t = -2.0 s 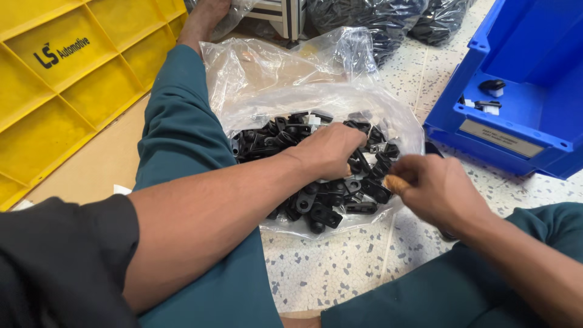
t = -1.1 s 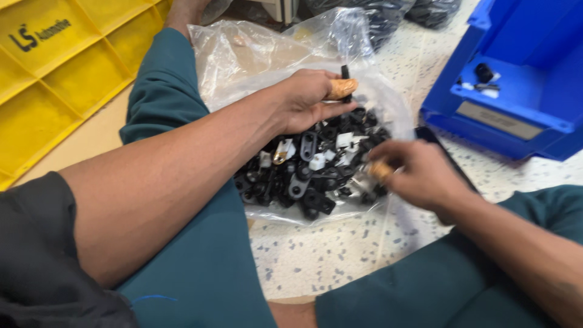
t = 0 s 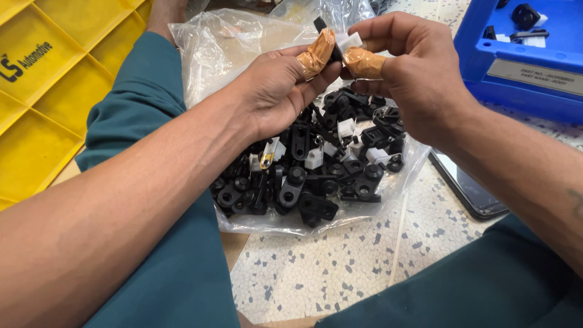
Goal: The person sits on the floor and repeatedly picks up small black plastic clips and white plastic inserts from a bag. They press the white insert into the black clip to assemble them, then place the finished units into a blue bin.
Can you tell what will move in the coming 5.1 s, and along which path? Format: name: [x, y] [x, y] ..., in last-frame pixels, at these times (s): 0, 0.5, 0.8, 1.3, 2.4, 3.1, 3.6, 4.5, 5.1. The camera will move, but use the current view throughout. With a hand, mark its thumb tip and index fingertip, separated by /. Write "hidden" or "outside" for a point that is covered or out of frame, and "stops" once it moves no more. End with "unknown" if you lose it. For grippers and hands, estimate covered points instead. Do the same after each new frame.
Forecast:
black plastic clip: [329, 41] [356, 57] [343, 66] [346, 82] [361, 86] [366, 107] [339, 74] [364, 78] [380, 88]
white plastic insert: [350, 43] [358, 85] [360, 57] [355, 53] [365, 70] [370, 96] [343, 63] [342, 61] [361, 69]
left hand: [324, 53]/[337, 46] [338, 63]/[345, 49] [317, 60]/[336, 75] [334, 81]/[339, 62] [341, 60]/[350, 65] [354, 72]/[367, 77] [326, 41]/[340, 69] [350, 66]/[367, 73] [369, 85]/[379, 83]
right hand: [355, 54]/[350, 34] [368, 78]/[346, 77] [361, 66]/[359, 52] [369, 70]/[360, 51] [369, 63]/[354, 58] [366, 58]/[351, 56] [372, 57]/[366, 62] [370, 53]/[365, 58] [368, 50]/[362, 43]

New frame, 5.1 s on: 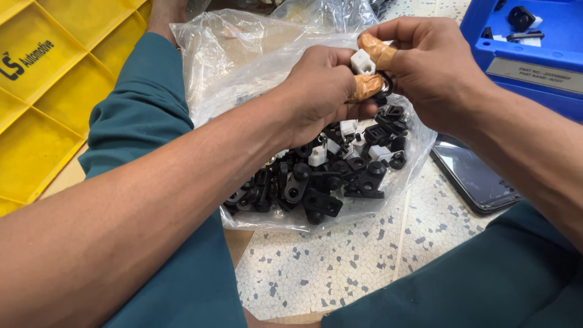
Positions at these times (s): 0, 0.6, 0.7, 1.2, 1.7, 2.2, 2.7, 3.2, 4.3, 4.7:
black plastic clip: [381, 83] [365, 62] [367, 63] [446, 40] [565, 5] stops
white plastic insert: [363, 63] [341, 49] [342, 50] [432, 34] [574, 8] stops
black plastic clip: hidden hidden hidden hidden [331, 132] [330, 78] [352, 64] [330, 58] [329, 41] [334, 47]
white plastic insert: [349, 128] [349, 128] [349, 128] [349, 128] [345, 127] [348, 67] [349, 59] [351, 50] [358, 41] [356, 45]
left hand: [371, 80]/[380, 78] [349, 69]/[359, 65] [355, 68]/[363, 64] [315, 98]/[319, 90] [311, 129]/[320, 123] [324, 87]/[329, 84] [337, 66]/[346, 76] [323, 65]/[328, 68] [330, 69]/[337, 41] [333, 62]/[341, 52]
right hand: [369, 45]/[362, 38] [375, 35]/[366, 45] [382, 30]/[370, 42] [381, 69]/[372, 65] [345, 136]/[341, 115] [350, 71]/[342, 60] [361, 69]/[345, 56] [350, 63]/[358, 42] [361, 50]/[356, 31] [359, 55]/[349, 37]

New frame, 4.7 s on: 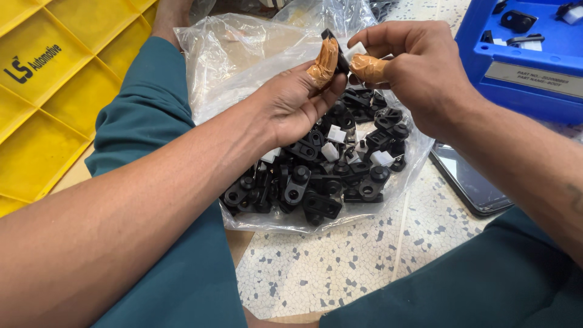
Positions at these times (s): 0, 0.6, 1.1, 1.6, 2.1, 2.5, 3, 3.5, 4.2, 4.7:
black plastic clip: [335, 52] [352, 54] [346, 79] [351, 67] [356, 73] [359, 75] [365, 87] [364, 103] [351, 66] [364, 66]
white plastic insert: [356, 52] [364, 50] [354, 53] [350, 49] [355, 58] [361, 58] [370, 71] [367, 88] [330, 47] [340, 49]
left hand: [334, 67]/[342, 57] [345, 68]/[348, 66] [339, 71]/[347, 71] [334, 57]/[341, 50] [341, 66]/[350, 66] [341, 50]/[355, 54] [353, 59]/[364, 63] [355, 73]/[366, 81] [334, 67]/[332, 54] [352, 69]/[357, 61]
right hand: [359, 61]/[350, 43] [382, 67]/[367, 52] [358, 58]/[357, 44] [371, 58]/[362, 51] [368, 48]/[358, 46] [370, 53]/[357, 39] [372, 41]/[358, 40] [367, 51]/[355, 61] [363, 50]/[355, 62] [371, 45]/[366, 51]

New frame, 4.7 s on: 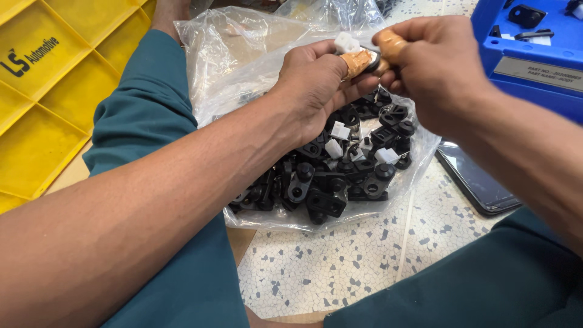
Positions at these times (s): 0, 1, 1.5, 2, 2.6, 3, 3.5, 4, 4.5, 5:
black plastic clip: [370, 60] [383, 68] hidden hidden hidden hidden hidden hidden hidden hidden
white plastic insert: [346, 43] [368, 41] hidden hidden hidden hidden hidden hidden hidden hidden
black plastic clip: [309, 149] [309, 149] [309, 149] [310, 135] [323, 45] [332, 36] [347, 27] [351, 55] [357, 74] [365, 85]
white plastic insert: [340, 130] [340, 130] [340, 130] [339, 134] [363, 38] [362, 40] [368, 36] [367, 44] [365, 34] [358, 74]
left hand: [358, 63]/[363, 55] [370, 65]/[381, 64] [309, 111]/[319, 99] [300, 121]/[306, 117] [323, 58]/[326, 53] [330, 59]/[337, 46] [340, 54]/[346, 32] [333, 59]/[349, 68] [347, 60]/[357, 43] [353, 70]/[358, 74]
right hand: [377, 39]/[371, 45] [393, 31]/[377, 31] [423, 33]/[409, 40] [339, 140]/[340, 118] [361, 51]/[364, 34] [361, 50]/[362, 31] [370, 51]/[359, 40] [370, 49]/[368, 36] [379, 56]/[367, 42] [383, 40]/[376, 36]

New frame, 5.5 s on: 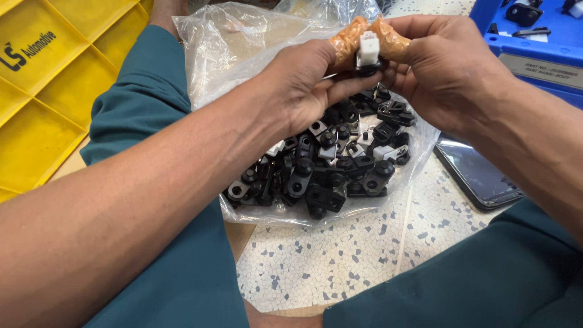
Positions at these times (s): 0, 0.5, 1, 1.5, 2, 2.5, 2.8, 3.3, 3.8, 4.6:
black plastic clip: [368, 67] [378, 81] [375, 95] [343, 55] [358, 65] [375, 69] [385, 67] hidden hidden hidden
white plastic insert: [369, 49] [382, 66] [378, 79] [343, 38] [334, 44] [357, 40] [365, 42] hidden hidden hidden
black plastic clip: [322, 133] [322, 133] [322, 133] [322, 133] [322, 133] [322, 133] [322, 133] [322, 133] [310, 115] [326, 77]
white plastic insert: [328, 152] [328, 152] [328, 152] [328, 152] [328, 152] [328, 152] [328, 152] [328, 152] [328, 152] [350, 44]
left hand: [358, 48]/[367, 52] [362, 54]/[372, 61] [365, 67]/[374, 77] [332, 26]/[347, 51] [346, 61]/[353, 49] [362, 66]/[376, 58] [370, 71]/[384, 63] [319, 66]/[330, 56] [307, 103]/[312, 82] [321, 68]/[323, 77]
right hand: [376, 36]/[368, 35] [381, 34]/[369, 38] [374, 46]/[358, 51] [377, 43]/[365, 51] [369, 35]/[358, 54] [379, 32]/[369, 40] [385, 36]/[372, 32] outside [333, 138]/[325, 121] [353, 54]/[349, 42]

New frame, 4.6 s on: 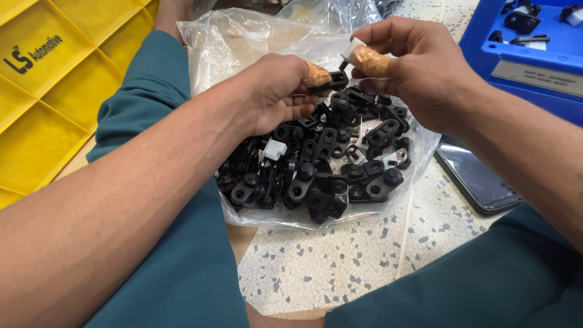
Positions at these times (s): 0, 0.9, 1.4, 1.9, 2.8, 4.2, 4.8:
black plastic clip: [330, 82] [351, 39] [350, 63] [354, 74] [353, 78] [348, 70] [354, 81]
white plastic insert: [353, 50] [364, 48] [365, 51] [355, 45] [351, 62] [354, 54] hidden
left hand: [324, 73]/[326, 81] [339, 61]/[346, 40] [333, 57]/[346, 66] [338, 68]/[345, 49] [349, 67]/[360, 65] [347, 44]/[355, 67] [340, 77]/[351, 79]
right hand: [356, 59]/[352, 48] [376, 62]/[360, 55] [367, 58]/[368, 48] [381, 63]/[368, 50] [366, 52]/[357, 53] [375, 45]/[364, 55] [362, 60]/[358, 71]

